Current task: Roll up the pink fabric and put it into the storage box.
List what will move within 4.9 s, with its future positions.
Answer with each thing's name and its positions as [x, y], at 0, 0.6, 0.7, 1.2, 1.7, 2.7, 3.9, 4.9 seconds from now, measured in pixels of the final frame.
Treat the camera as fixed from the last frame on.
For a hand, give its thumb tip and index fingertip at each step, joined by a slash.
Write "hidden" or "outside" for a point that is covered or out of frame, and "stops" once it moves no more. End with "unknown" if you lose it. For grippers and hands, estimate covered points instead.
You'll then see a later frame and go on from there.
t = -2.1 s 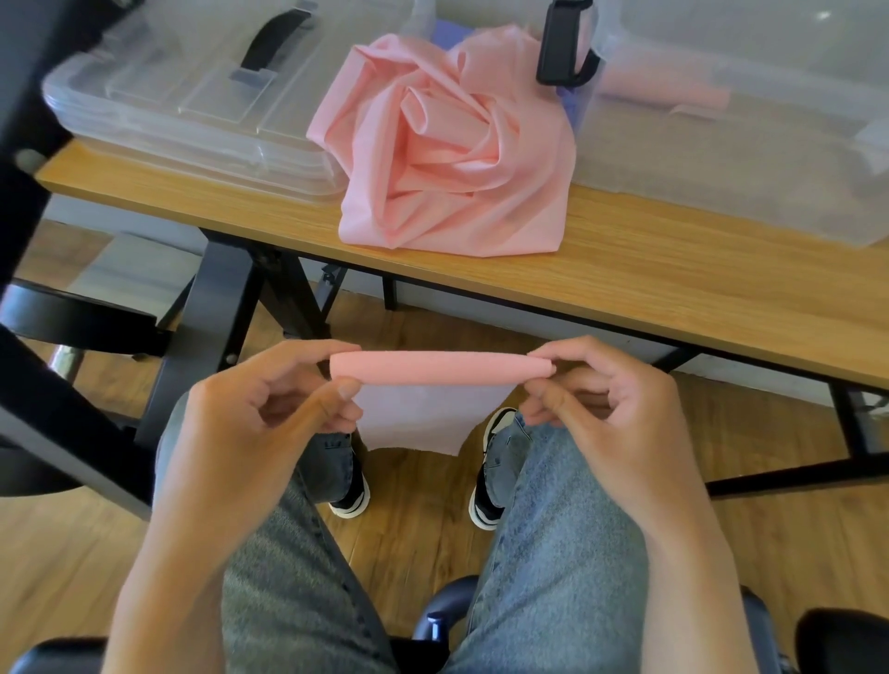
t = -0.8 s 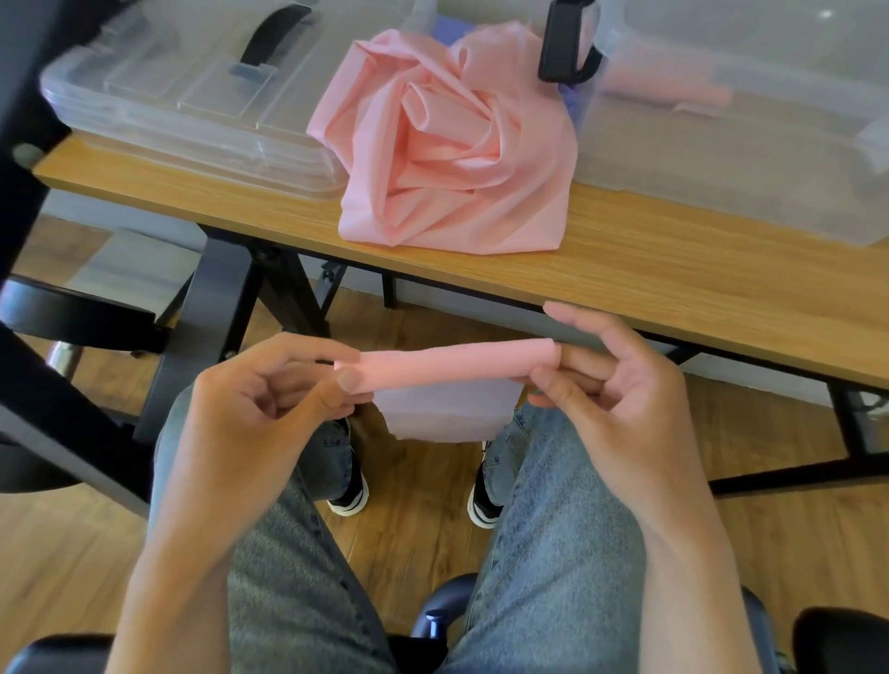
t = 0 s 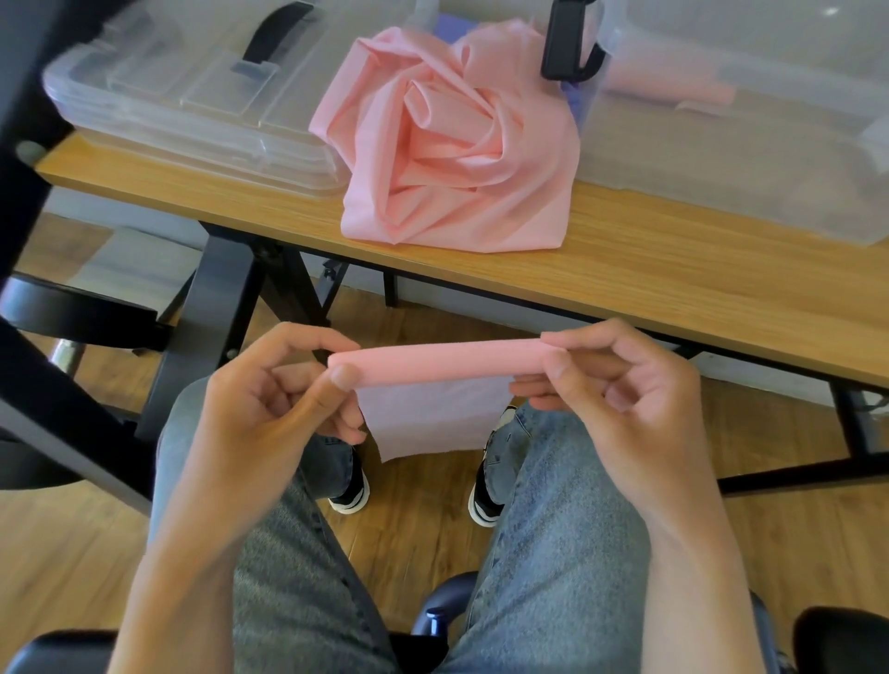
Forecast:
pink fabric roll: [439, 367] [444, 381] [449, 382] [447, 369] [451, 373] [439, 382] [443, 380] [444, 388]
left hand: [345, 373]/[355, 348] [360, 400]/[362, 347] [365, 413]/[369, 360] [359, 397]/[364, 354] [375, 418]/[371, 360] [365, 411]/[369, 355] [368, 415]/[369, 359] [356, 409]/[372, 377]
right hand: [552, 362]/[545, 349] [533, 393]/[526, 363] [535, 387]/[529, 363] [549, 364]/[548, 340] [544, 371]/[535, 341] [531, 380]/[524, 363] [522, 390]/[526, 359] [524, 383]/[519, 366]

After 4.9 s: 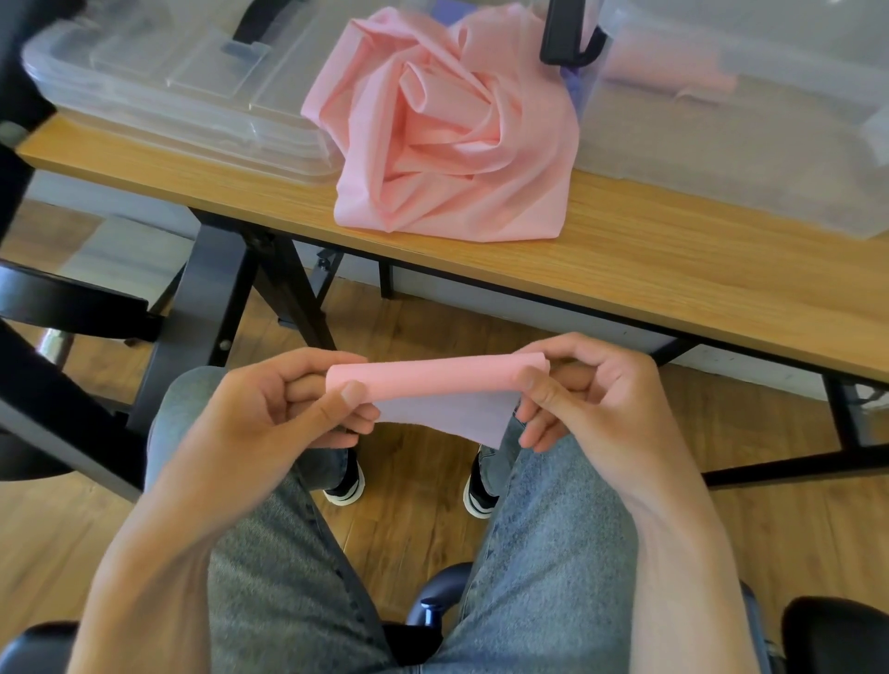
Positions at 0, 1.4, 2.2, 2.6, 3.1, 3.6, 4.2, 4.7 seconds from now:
pink fabric roll: [439, 379] [445, 373] [442, 369] [446, 364] [442, 376] [445, 370] [514, 305] [664, 129]
left hand: [350, 400]/[367, 368] [345, 374]/[358, 368] [346, 384]/[365, 359] [356, 398]/[370, 361] [374, 422]/[377, 360] [380, 412]/[383, 360] [427, 324]/[425, 271] [536, 163]/[543, 111]
right hand: [521, 375]/[516, 358] [528, 369]/[520, 343] [532, 363]/[532, 326] [526, 374]/[540, 315] [512, 391]/[517, 350] [516, 383]/[526, 351] [596, 325]/[612, 275] [725, 178]/[766, 125]

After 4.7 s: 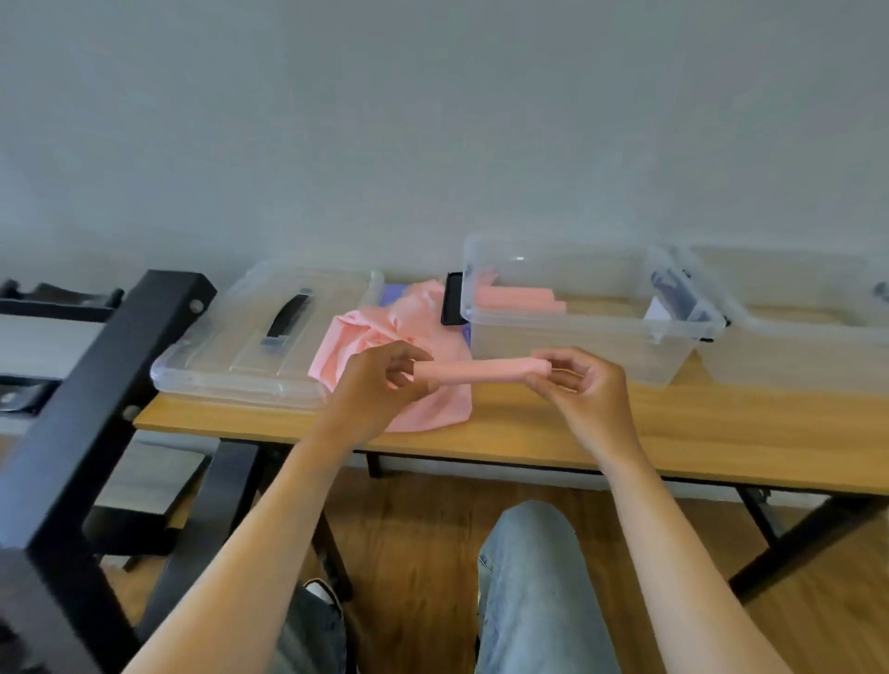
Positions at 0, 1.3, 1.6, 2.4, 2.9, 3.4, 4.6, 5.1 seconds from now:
pink fabric roll: [481, 370] [526, 303] [525, 306] stops
long loose pink fabric strip: [410, 333] [410, 333] [410, 333] [410, 333] [413, 369] [408, 363] [399, 339] [404, 335]
left hand: [433, 386]/[432, 362] [485, 291]/[490, 290] [488, 282]/[492, 288] [483, 260]/[486, 246] [407, 341]/[389, 332] [380, 334]/[381, 334] [391, 201]/[384, 211] [396, 236]/[390, 219]
right hand: [526, 381]/[534, 356] [552, 316]/[559, 304] [548, 316]/[555, 307] [506, 261]/[511, 266] [428, 300]/[427, 305] [425, 359]/[422, 356] [407, 123]/[394, 161] [429, 159]/[425, 199]

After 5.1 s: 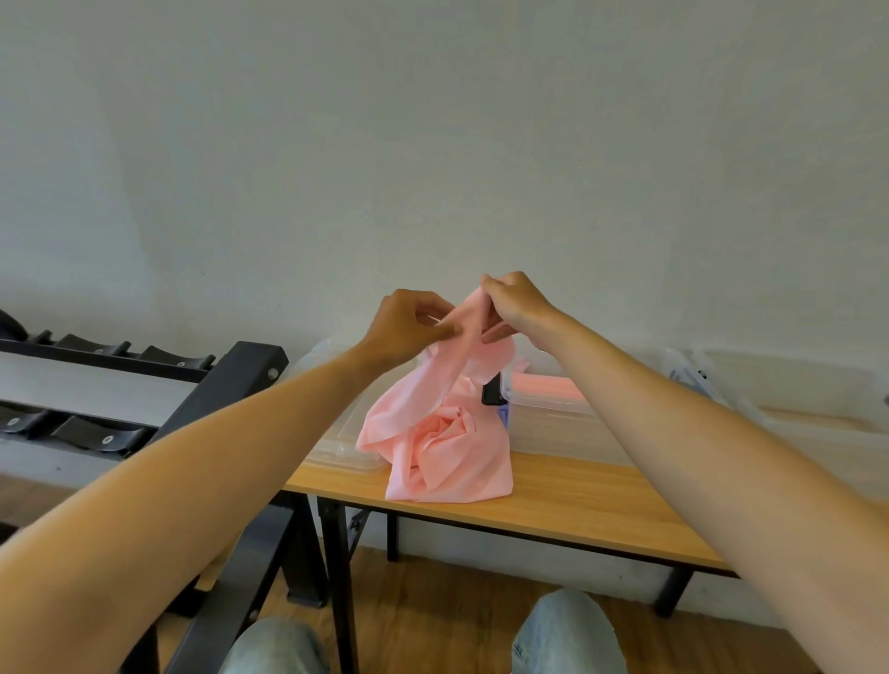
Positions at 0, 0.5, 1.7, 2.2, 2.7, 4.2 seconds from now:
long loose pink fabric strip: [444, 414] [443, 419] [442, 438] [438, 463] [436, 459] [432, 470]
left hand: [459, 331]/[454, 318] [430, 264]/[419, 292] [383, 341]/[388, 349] [394, 467]/[387, 440] [395, 538]/[393, 527] [396, 569]/[392, 557]
right hand: [488, 277]/[482, 305] [462, 280]/[474, 277] [505, 337]/[501, 353] [501, 460]/[494, 447] [499, 507]/[493, 505] [502, 565]/[497, 560]

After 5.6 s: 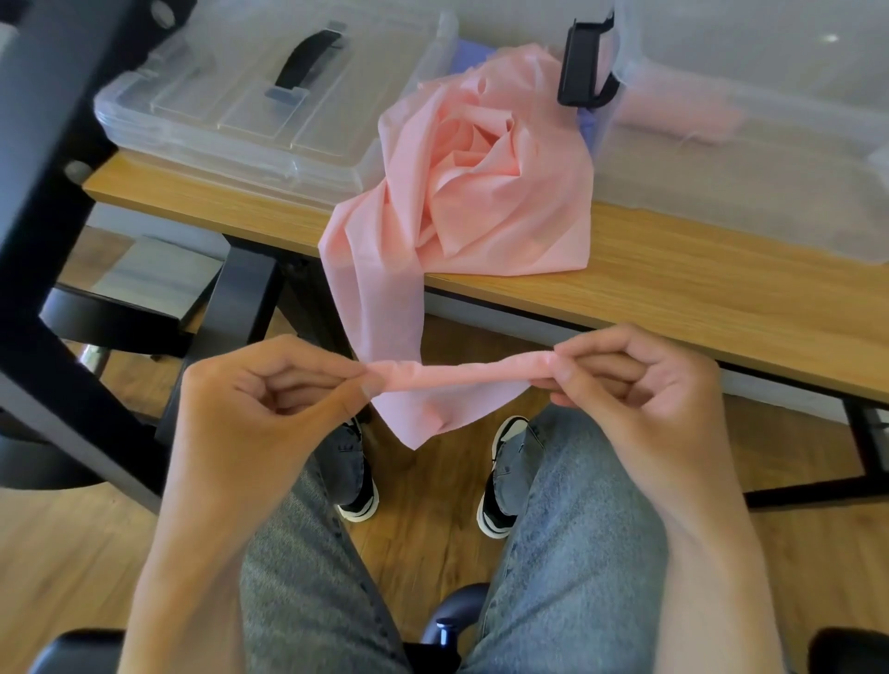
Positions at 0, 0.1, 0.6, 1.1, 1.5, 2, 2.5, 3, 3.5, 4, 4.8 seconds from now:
long loose pink fabric strip: [461, 215] [461, 215] [461, 216] [460, 216] [460, 216] [456, 212] [457, 210] [461, 206] [486, 223] [480, 280] [479, 284]
left hand: [371, 389]/[359, 362] [372, 394]/[359, 339] [380, 385]/[378, 364] [378, 394]/[365, 326] [370, 373]/[365, 356] [360, 353]/[343, 305] [355, 303]/[347, 301] [377, 296]/[349, 270] [418, 414]/[424, 414] [421, 593]/[430, 576] [416, 567]/[425, 548]
right hand: [560, 366]/[557, 351] [557, 371]/[563, 322] [567, 363]/[558, 360] [547, 371]/[548, 330] [533, 360]/[526, 352] [477, 330]/[478, 299] [513, 308]/[510, 307] [523, 291]/[528, 270] [509, 339]/[501, 321] [455, 463]/[437, 394] [478, 500]/[461, 471]

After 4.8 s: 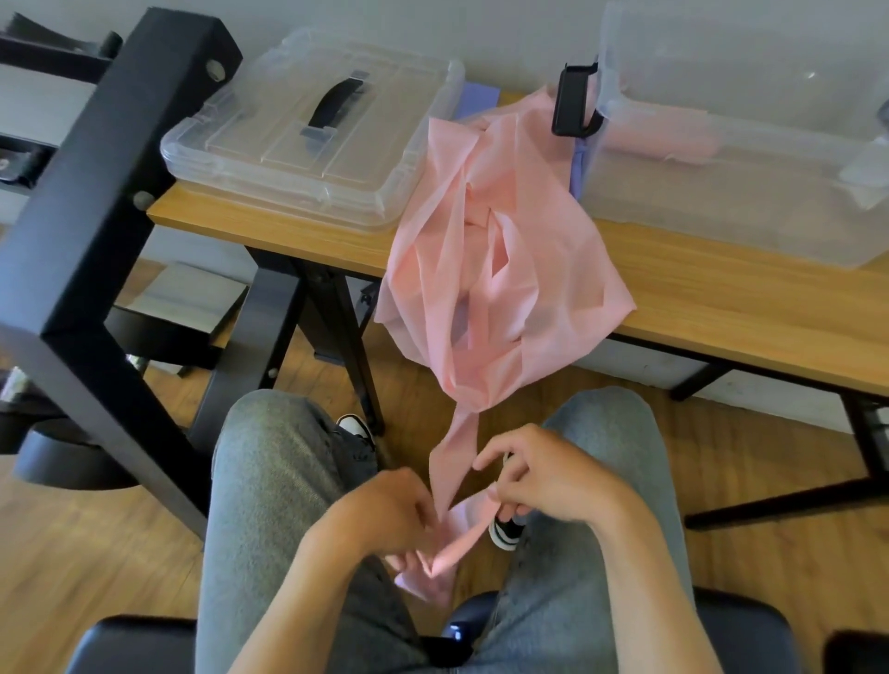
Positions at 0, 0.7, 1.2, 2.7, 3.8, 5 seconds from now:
long loose pink fabric strip: [486, 292] [490, 288] [488, 296] [491, 281] [491, 280] [493, 309]
left hand: [431, 553]/[439, 537] [402, 472]/[407, 463] [395, 436]/[399, 438] [397, 433]/[400, 416] [391, 423]/[391, 394] [397, 448]/[395, 417]
right hand: [488, 488]/[472, 463] [527, 463]/[521, 455] [540, 442]/[535, 449] [552, 413]/[547, 408] [541, 403]/[538, 389] [559, 432]/[557, 413]

